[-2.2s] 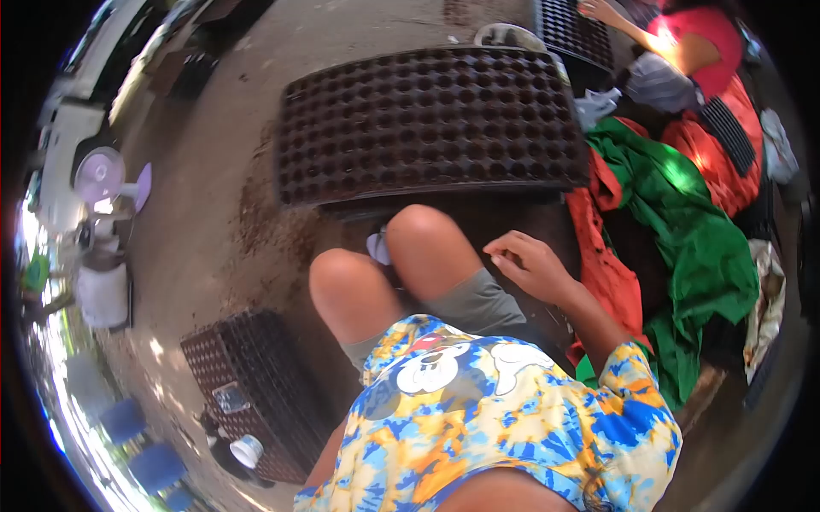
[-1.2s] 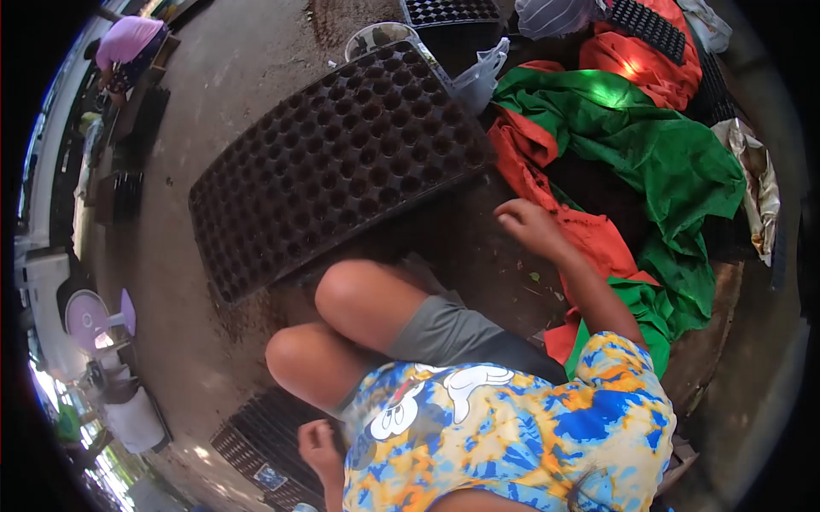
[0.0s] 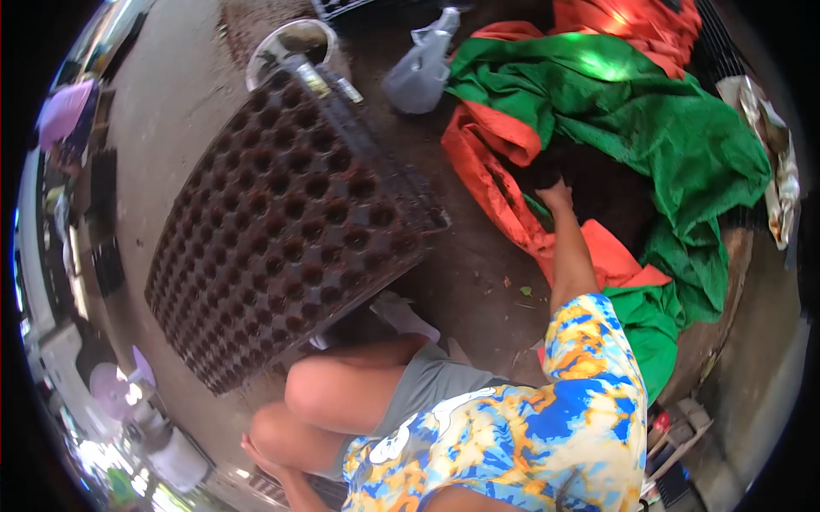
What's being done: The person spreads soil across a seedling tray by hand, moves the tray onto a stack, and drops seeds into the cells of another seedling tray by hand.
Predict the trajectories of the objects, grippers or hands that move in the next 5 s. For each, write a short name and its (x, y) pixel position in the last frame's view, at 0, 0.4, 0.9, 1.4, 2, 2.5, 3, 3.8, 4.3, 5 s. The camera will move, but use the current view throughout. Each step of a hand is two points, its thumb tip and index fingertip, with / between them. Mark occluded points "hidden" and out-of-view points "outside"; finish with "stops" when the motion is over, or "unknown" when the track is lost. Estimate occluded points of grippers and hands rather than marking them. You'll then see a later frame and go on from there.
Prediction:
handful of dark brown potting soil: (547, 177) (555, 212) (461, 169) (203, 263) (197, 276) (214, 283) stops
handful of dark brown potting soil: hidden hidden hidden hidden hidden hidden (534, 199) (511, 229) (328, 256) (149, 302)
left hand: (242, 442)/(245, 429) (231, 458)/(232, 447) (156, 427)/(152, 407) (155, 451)/(149, 429) (162, 450)/(152, 419) (166, 445)/(160, 414) (167, 425)/(163, 406) (168, 420)/(164, 401) (156, 430)/(153, 409) (162, 453)/(154, 424)
right hand: (532, 190)/(553, 171) (565, 191)/(556, 187) (481, 181)/(429, 129) (183, 276)/(162, 222) (201, 331)/(179, 316) (555, 152)/(568, 141) (498, 187)/(526, 160) (504, 221)/(515, 203) (328, 266)/(311, 175) (180, 335)/(162, 305)

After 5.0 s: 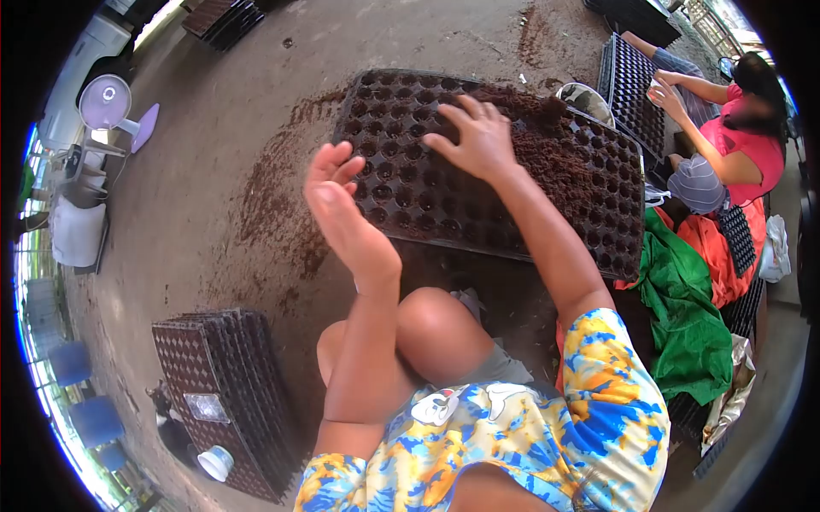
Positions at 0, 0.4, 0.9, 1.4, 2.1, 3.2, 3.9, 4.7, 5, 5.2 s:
handful of dark brown potting soil: (538, 166) (538, 166) (470, 151) (486, 159) (449, 151) (453, 155) (465, 139) (480, 143) (490, 144) (475, 148)
left hand: (316, 184)/(326, 147) (313, 178)/(326, 141) (272, 198)/(291, 158) (203, 253)/(227, 199) (196, 257)/(220, 201) (212, 246)/(234, 193) (209, 249)/(230, 196) (213, 249)/(240, 192) (209, 251)/(237, 193) (208, 255)/(236, 196)
right hand: (433, 144)/(448, 109) (528, 90)/(536, 79) (472, 80)/(457, 77) (442, 179)/(456, 125) (352, 201)/(334, 170) (330, 215)/(319, 200) (341, 148)/(335, 136) (346, 89)/(358, 67) (396, 87)/(405, 66) (413, 95)/(434, 65)

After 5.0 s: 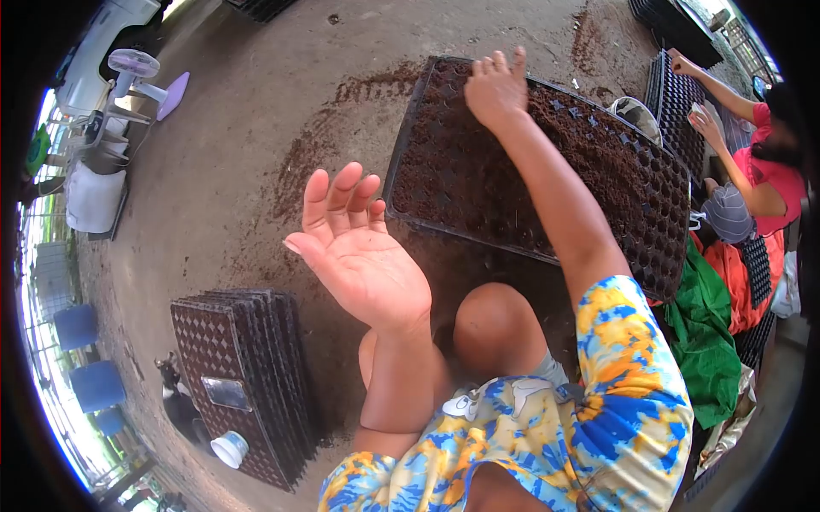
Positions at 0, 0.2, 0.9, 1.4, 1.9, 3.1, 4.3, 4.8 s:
handful of dark brown potting soil: (564, 154) (551, 155) (536, 144) (534, 143) (543, 145) (578, 157) (562, 184) (549, 174)
left hand: (281, 246)/(318, 175) (279, 250)/(316, 179) (276, 251)/(309, 179) (270, 258)/(301, 186) (274, 255)/(308, 183) (288, 232)/(331, 170) (315, 259)/(359, 187) (319, 239)/(364, 174)
right hand: (473, 79)/(481, 58) (491, 91)/(513, 62) (415, 161)/(406, 139) (387, 174)/(388, 122) (390, 81)/(426, 53) (511, 86)/(551, 71) (473, 199)/(481, 171) (525, 222)/(531, 206)

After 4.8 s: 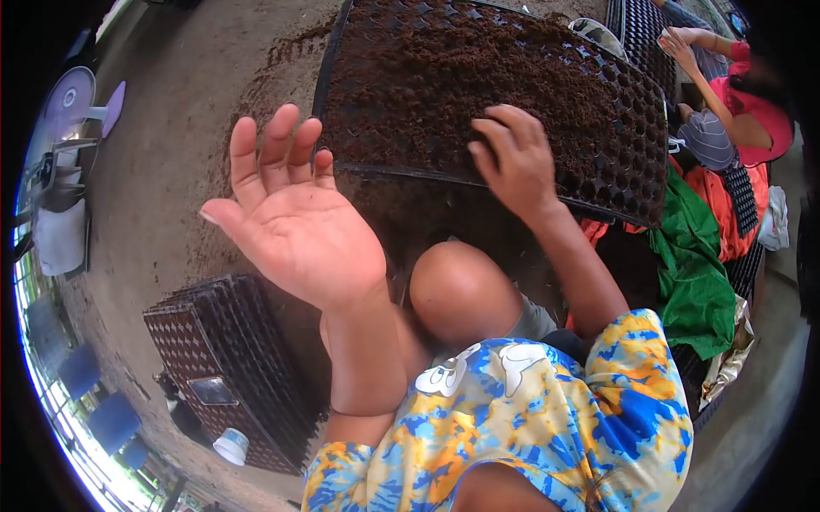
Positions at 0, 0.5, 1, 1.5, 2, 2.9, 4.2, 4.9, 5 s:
handful of dark brown potting soil: (493, 90) (490, 90) (495, 88) (535, 98) (547, 101) (568, 120) (597, 130) (601, 127) (619, 135)
left hand: (195, 214)/(245, 125) (188, 229)/(231, 139) (182, 237)/(223, 146) (190, 224)/(239, 137) (182, 228)/(231, 143) (212, 191)/(261, 123) (249, 152)/(301, 95) (238, 159)/(289, 99) (240, 156)/(290, 98)
right hand: (473, 148)/(476, 128) (407, 177)/(402, 132) (303, 116)/(329, 54) (363, 56)/(409, 13) (560, 87)/(580, 69) (411, 176)/(432, 114) (570, 169)/(577, 158) (619, 162)/(636, 149) (562, 155)/(582, 127)

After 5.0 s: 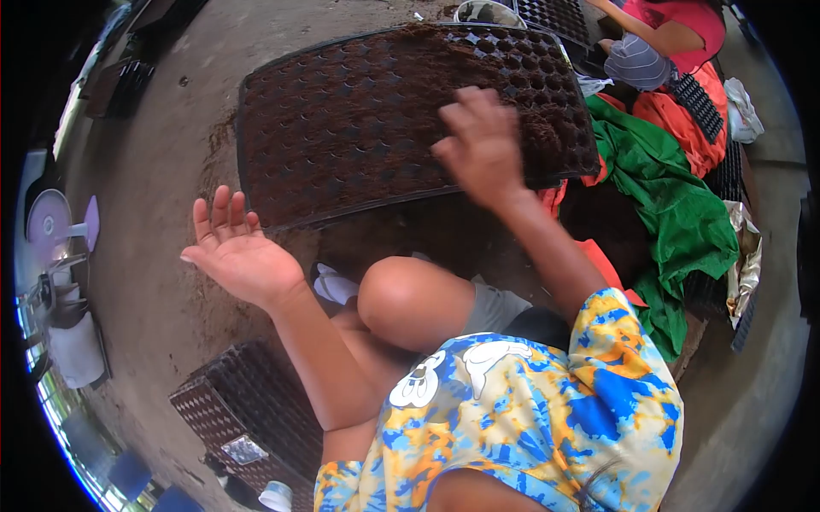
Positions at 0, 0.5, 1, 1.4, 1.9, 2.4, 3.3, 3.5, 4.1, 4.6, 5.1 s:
handful of dark brown potting soil: (493, 102) (512, 91) (505, 91) (511, 88) (521, 93) (513, 81) (486, 71) (490, 67) (485, 57) stops
left hand: (178, 254)/(202, 200) (176, 260)/(200, 205) (186, 244)/(212, 193) (195, 223)/(224, 176) (204, 205)/(233, 161) (200, 211)/(227, 167) (197, 208)/(224, 167) (199, 202)/(227, 160) (194, 213)/(222, 168) (190, 215)/(218, 170) (183, 221)/(211, 174)
right hand: (446, 147)/(452, 113) (429, 143)/(449, 91) (559, 125)/(562, 115) (558, 135)/(561, 123) (557, 135)/(608, 119) (545, 98)/(603, 87) (522, 28)/(537, 21) (485, 38)/(494, 22) (507, 112)/(518, 77) (533, 57)/(575, 48) (535, 22)/(544, 22)

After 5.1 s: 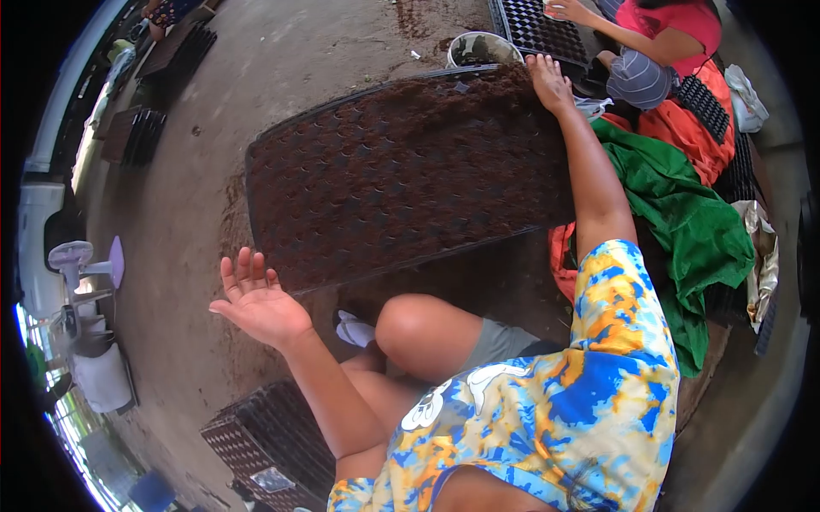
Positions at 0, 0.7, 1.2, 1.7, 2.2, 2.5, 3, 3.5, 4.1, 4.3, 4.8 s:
handful of dark brown potting soil: (480, 100) (434, 117) (433, 125) (427, 133) (462, 137) (471, 125) (450, 134) (443, 140) (395, 141) (386, 148) (370, 156)
left hand: (208, 305)/(227, 257) (204, 310)/(224, 257) (200, 323)/(220, 267) (205, 314)/(226, 258) (201, 319)/(221, 264) (200, 321)/(221, 262) (202, 315)/(221, 259) (198, 319)/(216, 262) (200, 338)/(216, 279) (201, 334)/(218, 276) (200, 322)/(219, 266)
right hand: (524, 57)/(535, 53) (400, 59)/(409, 42) (494, 65)/(501, 54) (328, 181)/(334, 130) (438, 107)/(437, 84) (510, 93)/(529, 76) (430, 65)/(458, 42) (505, 106)/(527, 82) (393, 97)/(424, 60) (328, 103)/(349, 64) (309, 134)/(321, 89)

